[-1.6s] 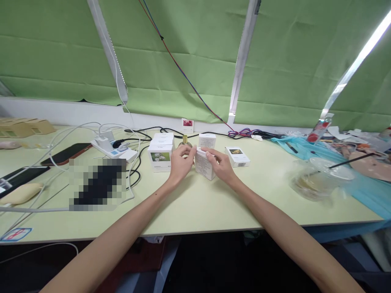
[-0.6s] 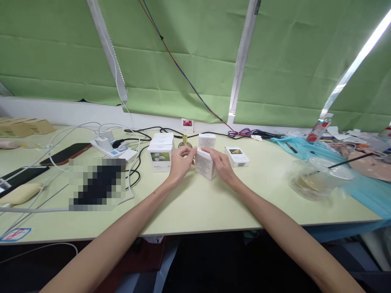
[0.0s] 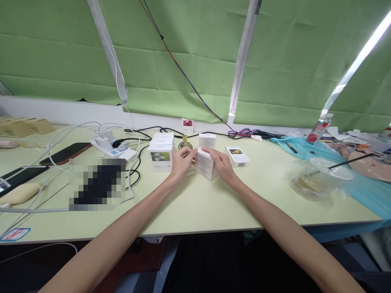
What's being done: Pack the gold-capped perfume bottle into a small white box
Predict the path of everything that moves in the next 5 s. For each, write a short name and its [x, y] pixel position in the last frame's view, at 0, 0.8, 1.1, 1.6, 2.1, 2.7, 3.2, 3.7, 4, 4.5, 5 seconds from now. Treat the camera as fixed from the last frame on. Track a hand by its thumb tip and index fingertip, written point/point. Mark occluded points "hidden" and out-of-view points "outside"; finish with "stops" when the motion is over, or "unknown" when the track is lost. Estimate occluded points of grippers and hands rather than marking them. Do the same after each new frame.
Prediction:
small white box with printed text: [205, 164] [205, 164] [205, 164] [205, 164] [205, 165] [206, 165] [206, 164] [210, 158] [208, 155] [209, 152] [210, 152]
left hand: [201, 148]/[194, 158] [203, 148]/[196, 159] [204, 149]/[196, 159] [204, 149]/[196, 158] [201, 151]/[195, 159] [199, 150]/[201, 155] [200, 154]/[200, 148] [211, 170]/[208, 155] [210, 169]/[205, 160] [212, 175]/[216, 170] [213, 178]/[217, 167]
right hand: [210, 151]/[200, 150] [209, 151]/[200, 150] [208, 152]/[200, 150] [209, 153]/[200, 149] [209, 155]/[199, 151] [205, 156]/[201, 150] [204, 153]/[202, 147] [206, 151]/[210, 141] [208, 151]/[211, 143] [211, 154]/[212, 142] [213, 157]/[219, 142]

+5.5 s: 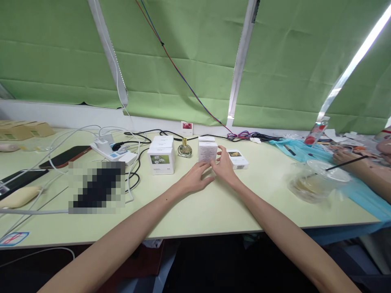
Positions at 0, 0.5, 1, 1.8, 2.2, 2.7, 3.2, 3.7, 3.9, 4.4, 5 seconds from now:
small white box with yellow picture: [238, 159] [238, 159] [238, 159] [229, 154] [226, 144] [211, 148] [206, 154] [206, 157] [207, 157] [212, 159] [211, 161]
left hand: [214, 178]/[215, 166] [213, 176]/[214, 166] [211, 176]/[210, 173] [208, 173]/[209, 174] [208, 172]/[210, 171] [204, 159]/[204, 150] [199, 159]/[198, 139] [199, 161]/[202, 149] [198, 159]/[202, 153] [200, 156]/[205, 158] [205, 156]/[199, 161]
right hand: [212, 160]/[217, 146] [209, 161]/[218, 144] [216, 159]/[221, 142] [227, 157]/[234, 146] [223, 147]/[231, 136] [210, 154]/[219, 136] [202, 163]/[212, 139] [203, 165]/[211, 138] [203, 164]/[209, 140] [208, 154]/[213, 140] [215, 149]/[210, 144]

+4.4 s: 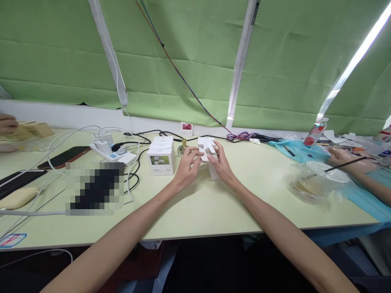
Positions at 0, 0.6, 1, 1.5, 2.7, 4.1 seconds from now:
left hand: [199, 156]/[204, 159] [204, 157]/[198, 162] [208, 160]/[200, 161] [212, 165]/[200, 159] [213, 165]/[205, 154] [196, 158]/[190, 145]
right hand: [208, 154]/[212, 141] [215, 150]/[209, 144] [216, 150]/[210, 144] [215, 155]/[213, 143] [213, 154]/[212, 143] [211, 153]/[211, 144]

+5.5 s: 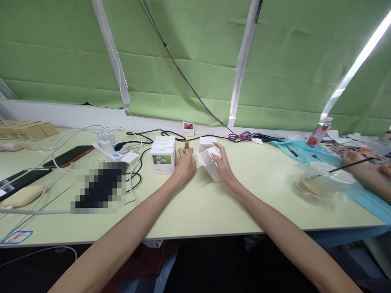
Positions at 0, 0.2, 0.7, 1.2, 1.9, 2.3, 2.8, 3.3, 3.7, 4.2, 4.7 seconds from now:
gold-capped perfume bottle: [186, 149] [187, 150] [190, 155] [194, 159] [194, 159] [196, 160] [196, 159] [195, 159] [193, 157] [191, 153] [189, 148]
left hand: [193, 163]/[193, 151] [193, 162]/[194, 153] [197, 163]/[196, 158] [200, 160]/[195, 146] [200, 166]/[190, 146] [200, 169]/[194, 149] [198, 167]/[194, 150] [198, 162]/[195, 153] [196, 163]/[194, 147] [194, 155]/[190, 141] [193, 148]/[182, 134]
right hand: [212, 153]/[212, 144] [212, 153]/[212, 143] [213, 153]/[213, 144] [216, 151]/[216, 143] [222, 148]/[219, 142] [222, 148]/[219, 141] [216, 150]/[218, 142] [211, 153]/[216, 141] [209, 155]/[215, 141] [206, 158]/[213, 144] [204, 160]/[210, 145]

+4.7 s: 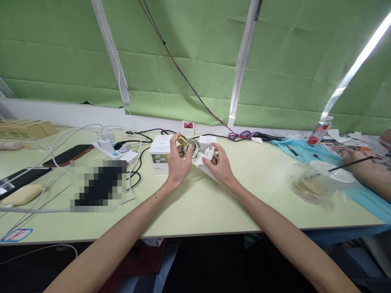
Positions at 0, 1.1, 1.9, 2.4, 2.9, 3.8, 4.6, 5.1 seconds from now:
gold-capped perfume bottle: [188, 147] [192, 151] [191, 153] stops
left hand: [193, 147]/[181, 133] [195, 150]/[186, 140] [194, 150]/[185, 142] [196, 152]/[187, 144] [197, 154]/[189, 146] [199, 155]/[192, 146] [201, 156]/[193, 150] [201, 155]/[192, 150]
right hand: [203, 159]/[210, 144] [197, 163]/[205, 145] [197, 174]/[203, 146] [196, 174]/[201, 147] [197, 173]/[201, 146] [197, 174]/[197, 149] [196, 172]/[205, 154] [196, 171]/[205, 155]

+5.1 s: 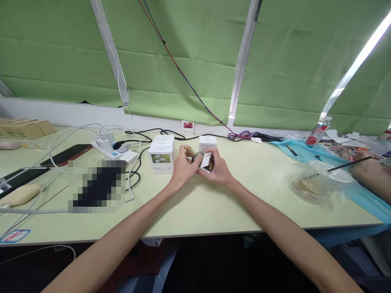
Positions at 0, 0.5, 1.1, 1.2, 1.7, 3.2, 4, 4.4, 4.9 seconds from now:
left hand: [201, 155]/[192, 150] [192, 148]/[192, 153] [198, 154]/[197, 157] [198, 154]/[197, 157] [200, 155]/[196, 156] [204, 161]/[198, 160] [205, 162]/[199, 158] [202, 165]/[201, 158] [200, 167]/[201, 160]

